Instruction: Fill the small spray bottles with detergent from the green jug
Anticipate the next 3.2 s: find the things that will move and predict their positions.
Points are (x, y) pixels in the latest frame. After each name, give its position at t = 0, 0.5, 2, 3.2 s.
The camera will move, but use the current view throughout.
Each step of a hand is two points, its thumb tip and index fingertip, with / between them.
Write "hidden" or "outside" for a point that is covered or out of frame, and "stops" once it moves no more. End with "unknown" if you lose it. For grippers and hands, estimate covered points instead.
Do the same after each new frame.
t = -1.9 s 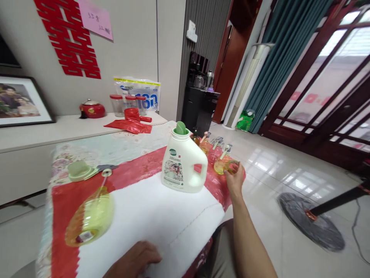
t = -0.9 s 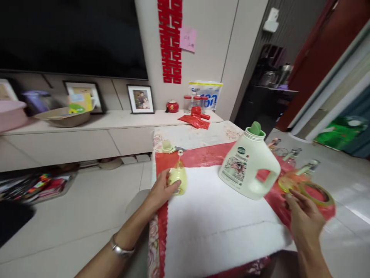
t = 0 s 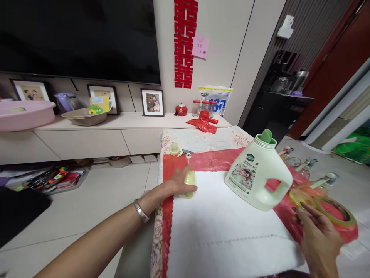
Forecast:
yellow-green translucent spray bottle body: (188, 181) (195, 204) (212, 189) (215, 189)
pale green detergent jug: (258, 175) (258, 175) (253, 173) (300, 208)
left hand: (197, 189)/(191, 170) (201, 202)/(199, 183) (214, 200)/(208, 177) (216, 202)/(210, 177)
right hand: (297, 206)/(303, 204) (295, 206)/(300, 203) (271, 176)/(273, 177) (337, 207)/(329, 193)

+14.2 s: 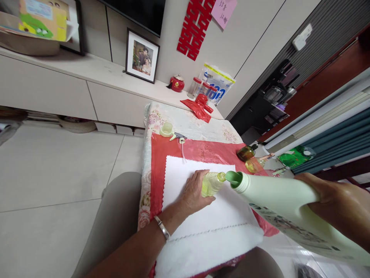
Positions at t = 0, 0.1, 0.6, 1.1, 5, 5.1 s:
pale green detergent jug: (296, 215) (296, 215) (296, 215) (296, 215) (257, 170) (257, 170)
grey trigger spray head with tube: (180, 138) (180, 138) (180, 138) (180, 138) hidden (209, 129)
right hand: (310, 205)/(295, 194) (311, 206)/(296, 195) (311, 206)/(295, 193) (310, 206)/(295, 195) (261, 197)/(260, 191) (262, 199)/(259, 193)

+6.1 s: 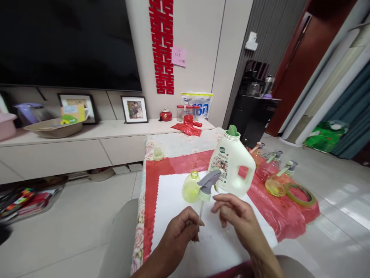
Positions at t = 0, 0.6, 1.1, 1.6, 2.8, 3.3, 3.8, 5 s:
grey trigger spray head with tube: (207, 186) (231, 207) (251, 163) (208, 139) (194, 166) (195, 166) (194, 166) (192, 171)
left hand: (199, 226)/(198, 231) (195, 235)/(199, 233) (190, 200)/(177, 171) (195, 202)/(188, 177) (197, 202)/(189, 177) (197, 202)/(189, 178) stops
right hand: (220, 206)/(215, 199) (234, 211)/(233, 198) (254, 163)/(260, 152) (205, 138)/(210, 134) (193, 166)/(195, 164) (194, 167)/(193, 165) (194, 166)/(194, 168) (197, 169)/(191, 168)

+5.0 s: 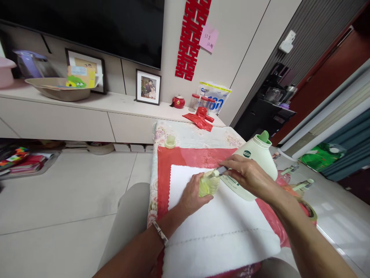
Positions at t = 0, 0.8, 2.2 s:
right hand: (227, 170)/(218, 167) (233, 167)/(212, 154) (222, 164)/(219, 170)

